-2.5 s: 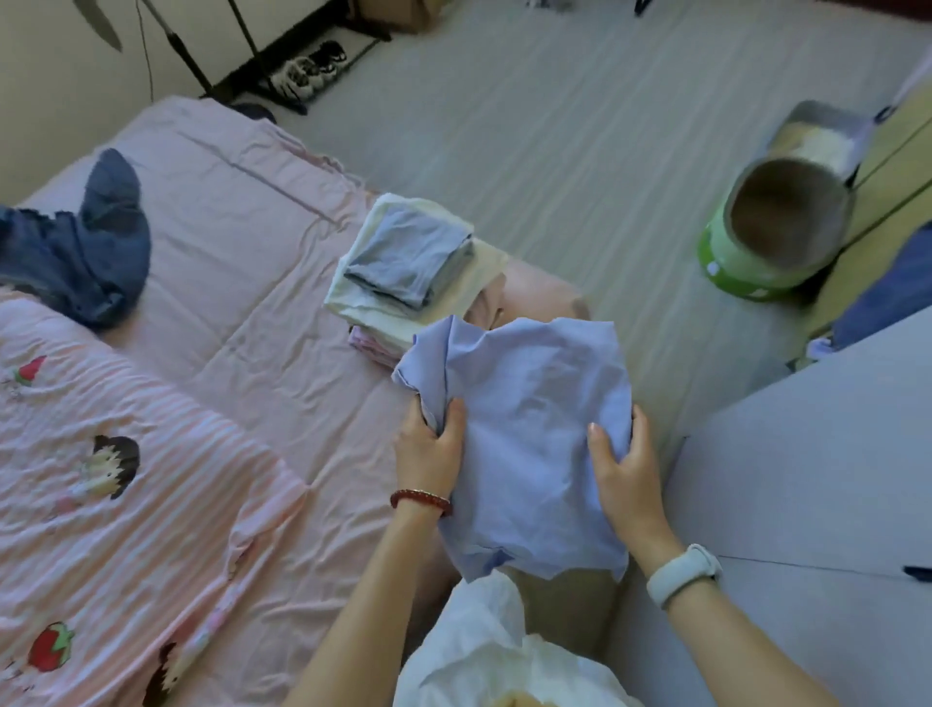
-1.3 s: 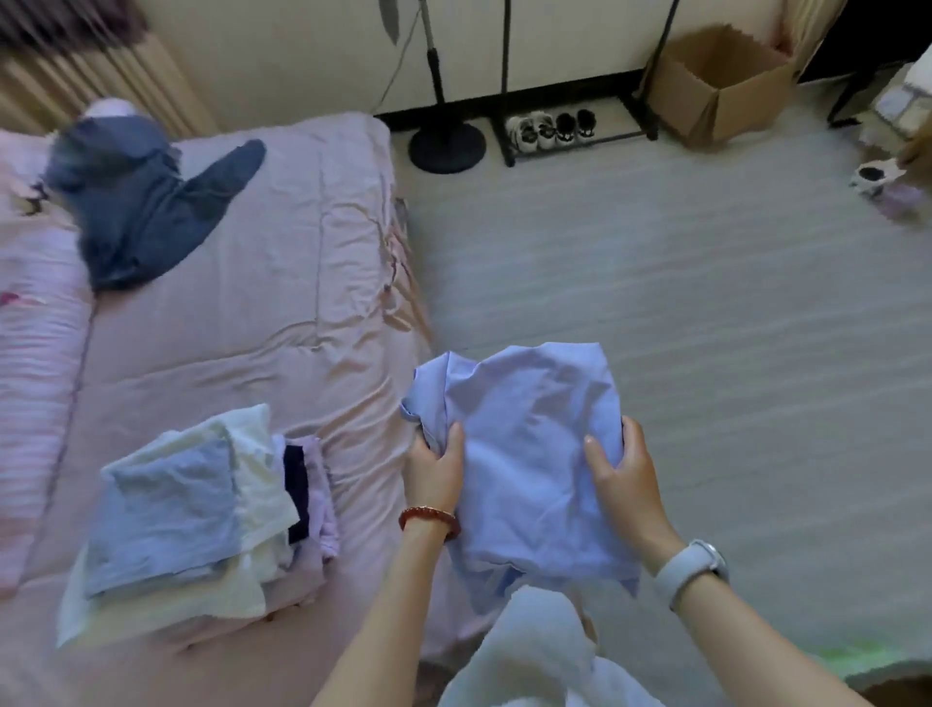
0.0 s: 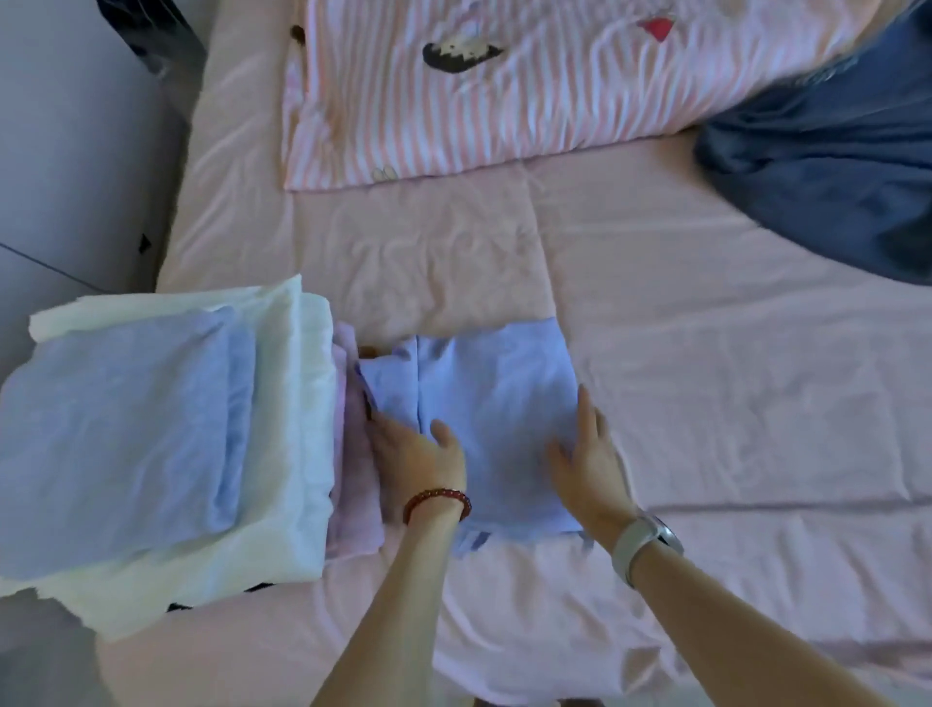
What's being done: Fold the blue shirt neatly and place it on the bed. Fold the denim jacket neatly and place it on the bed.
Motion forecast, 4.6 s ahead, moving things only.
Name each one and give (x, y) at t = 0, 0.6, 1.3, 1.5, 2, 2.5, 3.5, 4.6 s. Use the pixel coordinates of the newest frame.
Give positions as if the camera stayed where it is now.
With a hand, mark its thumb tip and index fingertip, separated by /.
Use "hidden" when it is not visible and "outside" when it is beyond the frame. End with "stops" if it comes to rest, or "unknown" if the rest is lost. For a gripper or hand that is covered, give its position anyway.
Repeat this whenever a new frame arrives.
folded light blue shirt: (488, 430) (448, 408) stops
blue denim jacket: (837, 160) (837, 160) (837, 160) (837, 160) (837, 160) (837, 160) outside hidden
left hand: (427, 420)/(383, 412) (540, 463)/(528, 430) outside outside outside outside outside unknown
right hand: (558, 437)/(573, 383) (697, 542)/(677, 496) outside outside outside outside outside unknown

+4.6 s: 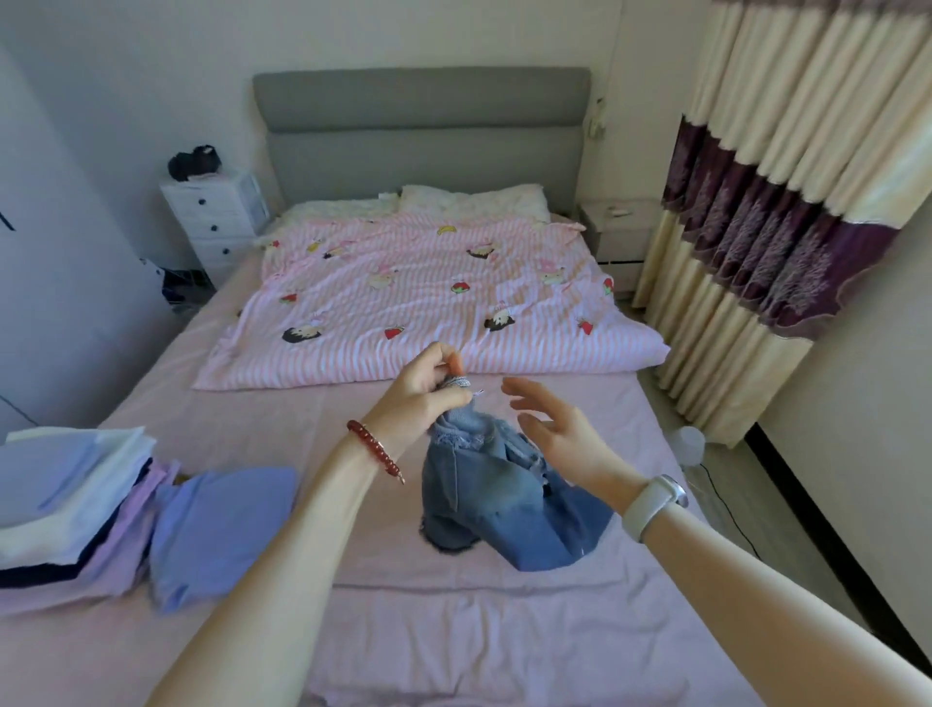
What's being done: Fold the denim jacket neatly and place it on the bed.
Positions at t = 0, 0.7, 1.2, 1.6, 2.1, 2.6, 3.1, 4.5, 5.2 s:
blue denim jacket: (495, 488) (376, 594) outside outside (440, 464) (443, 449) (457, 442) (502, 410) (466, 447)
left hand: (472, 398)/(457, 381) (301, 379)/(303, 360) (177, 598)/(172, 581) (295, 650)/(260, 659) (413, 314)/(396, 331) (453, 457)/(442, 444) (500, 476)/(503, 453) (595, 432)/(593, 415) (466, 495)/(447, 483)
right hand: (523, 415)/(502, 382) (437, 416)/(440, 405) (505, 694)/(519, 652) (561, 597)/(544, 530) (501, 305)/(494, 303) (519, 481)/(531, 473) (563, 499)/(562, 503) (669, 467)/(678, 456) (515, 532)/(521, 507)

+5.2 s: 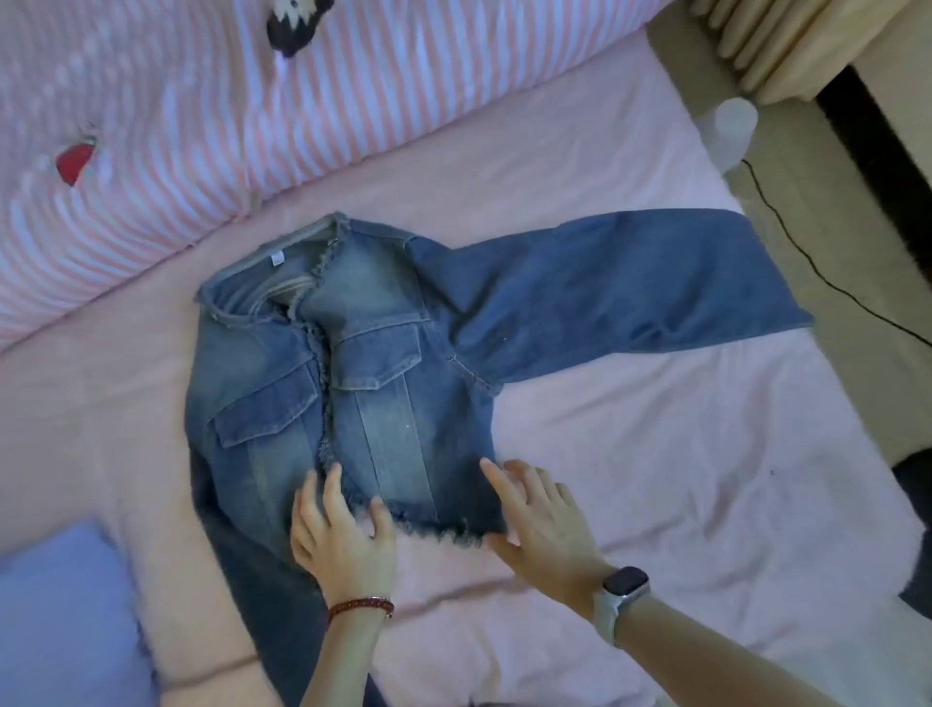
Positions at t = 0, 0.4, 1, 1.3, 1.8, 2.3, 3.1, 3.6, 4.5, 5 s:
blue denim jacket: (349, 386) (333, 399) (358, 397) (359, 401) (359, 444) (386, 425) (357, 435) (335, 450) (359, 442) (280, 501)
left hand: (381, 497)/(343, 470) (274, 524)/(280, 539) (324, 565)/(303, 528) (386, 527)/(364, 486) (341, 605)/(369, 564) (366, 397)/(334, 383) (236, 515)/(208, 506) (231, 632)/(235, 638) outside (118, 699)/(143, 674)
right hand: (490, 534)/(489, 461) (501, 472)/(509, 450) (570, 455)/(578, 454) (563, 431)/(570, 438) (662, 416)/(691, 398) (488, 501)/(501, 468) (453, 484)/(447, 452) (302, 539)/(303, 563) (392, 611)/(362, 575) (240, 702)/(237, 680)

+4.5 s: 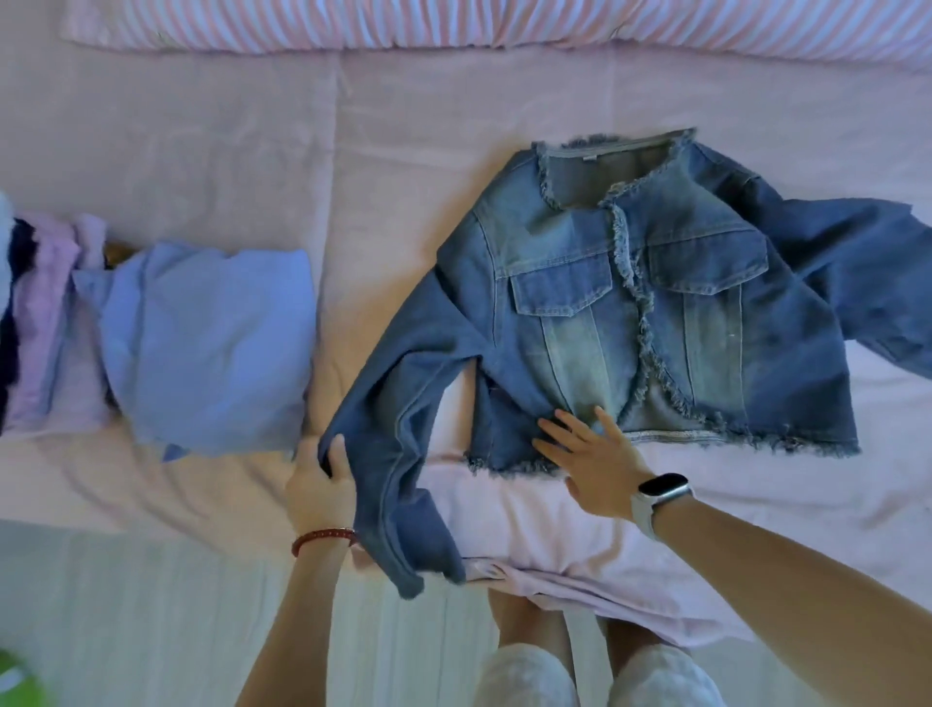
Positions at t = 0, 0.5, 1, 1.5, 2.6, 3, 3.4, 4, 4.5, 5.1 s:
blue denim jacket: (633, 306) (633, 310) (636, 305) (649, 309) (658, 302) (621, 320) (632, 327) (683, 284) outside (624, 321)
left hand: (333, 437)/(331, 450) (378, 408)/(397, 400) (459, 368)/(421, 303) (461, 287)/(462, 291) (464, 389)/(473, 402) (412, 417)/(391, 409) (710, 357)/(692, 317) (888, 349)/(892, 297) outside (670, 194)/(678, 206)
right hand: (562, 464)/(533, 425) (444, 467)/(444, 449) (597, 370)/(631, 344) (642, 402)/(644, 413) (796, 395)/(840, 382) (754, 431)/(775, 411) (917, 371)/(888, 368) outside outside (771, 293)/(752, 260)

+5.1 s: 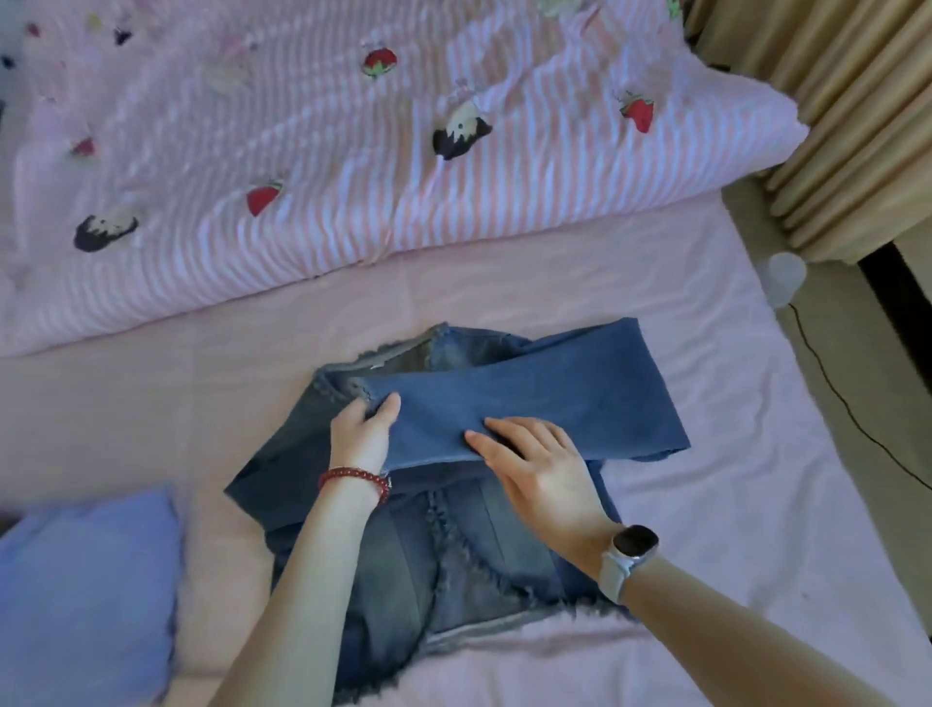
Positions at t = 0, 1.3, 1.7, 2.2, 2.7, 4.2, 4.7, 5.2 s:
blue denim jacket: (437, 481) (411, 490) (416, 484) (339, 516) (335, 513) (340, 524) (313, 511) (175, 239)
left hand: (394, 391)/(396, 402) (392, 499)/(372, 451) (452, 497)/(436, 456) (210, 553)/(255, 534) (293, 528)/(288, 542) (256, 513)/(258, 513) (203, 471)/(223, 484) (5, 292)/(69, 294)
right hand: (497, 451)/(473, 427) (559, 414)/(580, 389) (545, 425)/(559, 410) (261, 562)/(268, 498) (319, 654)/(313, 635) (378, 466)/(392, 452) (364, 432)/(382, 418) (296, 219)/(282, 241)

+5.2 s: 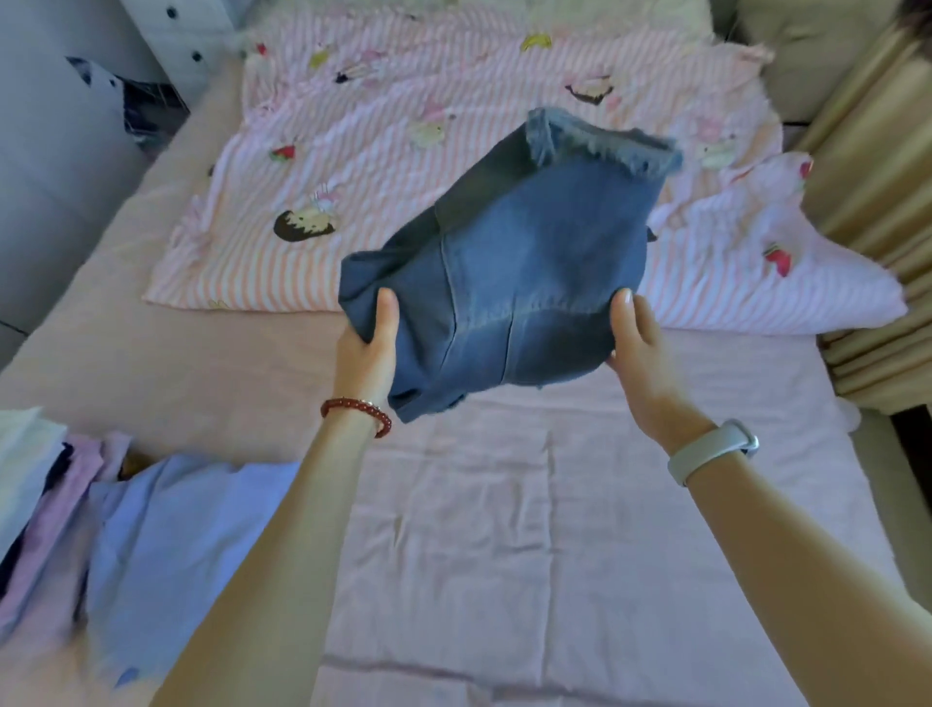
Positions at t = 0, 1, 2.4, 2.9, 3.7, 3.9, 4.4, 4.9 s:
blue denim jacket: (510, 277) (490, 544) (493, 547) (494, 554) (200, 603) (146, 575) (187, 546) (187, 546)
left hand: (383, 283)/(388, 291) (472, 553)/(470, 513) (448, 551)/(399, 514) (426, 546)/(399, 524) outside (70, 697)/outside (112, 620)/(64, 609) (200, 585)/(161, 573)
right hand: (614, 290)/(592, 301) (530, 523)/(517, 487) (543, 517)/(565, 486) (547, 538)/(564, 504) (242, 527)/(228, 471) (162, 498)/(132, 458) (166, 509)/(144, 491) (205, 524)/(185, 503)

